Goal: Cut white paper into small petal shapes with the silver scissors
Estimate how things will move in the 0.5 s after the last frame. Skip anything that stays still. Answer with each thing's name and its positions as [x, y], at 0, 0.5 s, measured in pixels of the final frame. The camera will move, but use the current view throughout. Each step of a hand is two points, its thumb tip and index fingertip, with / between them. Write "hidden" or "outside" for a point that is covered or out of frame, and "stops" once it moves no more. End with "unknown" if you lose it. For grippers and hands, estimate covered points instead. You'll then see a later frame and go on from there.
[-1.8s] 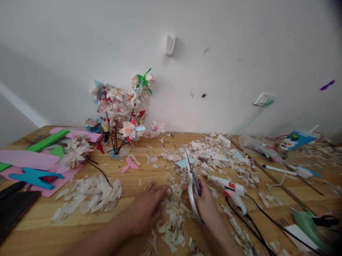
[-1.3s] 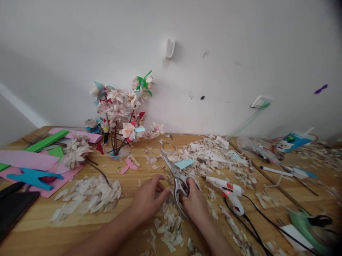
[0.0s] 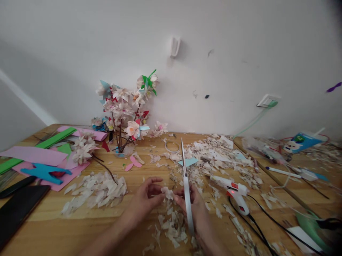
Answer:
left hand: [166, 197]/[163, 182] [162, 213]/[168, 197]

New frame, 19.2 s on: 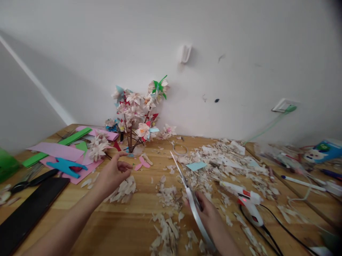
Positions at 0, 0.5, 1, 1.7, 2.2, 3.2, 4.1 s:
silver scissors: [189, 193] [191, 188] [194, 187] [198, 186] [191, 189] [206, 180] [204, 181]
white papery flake: hidden hidden hidden [178, 202] [178, 215] hidden hidden
left hand: [132, 171]/[130, 157] [158, 185]/[166, 172] [167, 182]/[163, 174] [174, 203]/[168, 187] [164, 209]/[164, 191] [171, 184]/[180, 171] [184, 157]/[182, 149]
right hand: [184, 198]/[187, 203] [189, 197]/[194, 200] [187, 194]/[192, 195] [186, 202]/[191, 195] [185, 215]/[189, 203] [198, 194]/[204, 190] [195, 190]/[200, 186]

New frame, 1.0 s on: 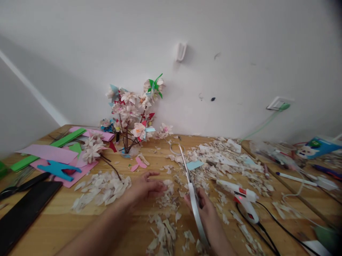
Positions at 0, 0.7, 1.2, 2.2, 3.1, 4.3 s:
silver scissors: [191, 187] [194, 187] [187, 189] [203, 180] [201, 180] [192, 182]
white papery flake: hidden [174, 203] [174, 216] hidden hidden hidden
left hand: [163, 183]/[159, 174] [170, 205]/[164, 188] [160, 211]/[161, 192] [167, 184]/[177, 171] [180, 157]/[179, 149] [175, 189]/[166, 180]
right hand: [183, 195]/[188, 196] [182, 203]/[187, 196] [182, 216]/[186, 204] [194, 194]/[200, 190] [192, 190]/[196, 186] [182, 194]/[189, 189]

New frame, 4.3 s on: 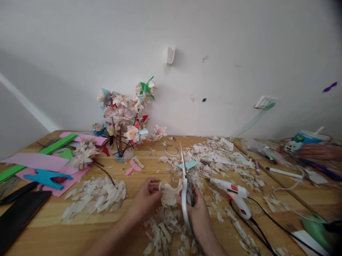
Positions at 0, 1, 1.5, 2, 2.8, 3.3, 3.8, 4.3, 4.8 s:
silver scissors: [186, 183] [190, 184] [192, 186] [190, 186] [177, 193] [168, 191] [164, 200] [168, 199] [193, 189]
papery white garlic bulb: [169, 194] [178, 204] [159, 188] [167, 198] [153, 215] [141, 220] [140, 234] [140, 237] [131, 208]
left hand: [168, 190]/[160, 182] [168, 197]/[170, 182] [167, 191]/[160, 178] [175, 199]/[173, 196] [144, 210]/[143, 200] [139, 224]/[141, 205] [138, 237]/[146, 213] [133, 241]/[145, 208] [133, 204]/[133, 193]

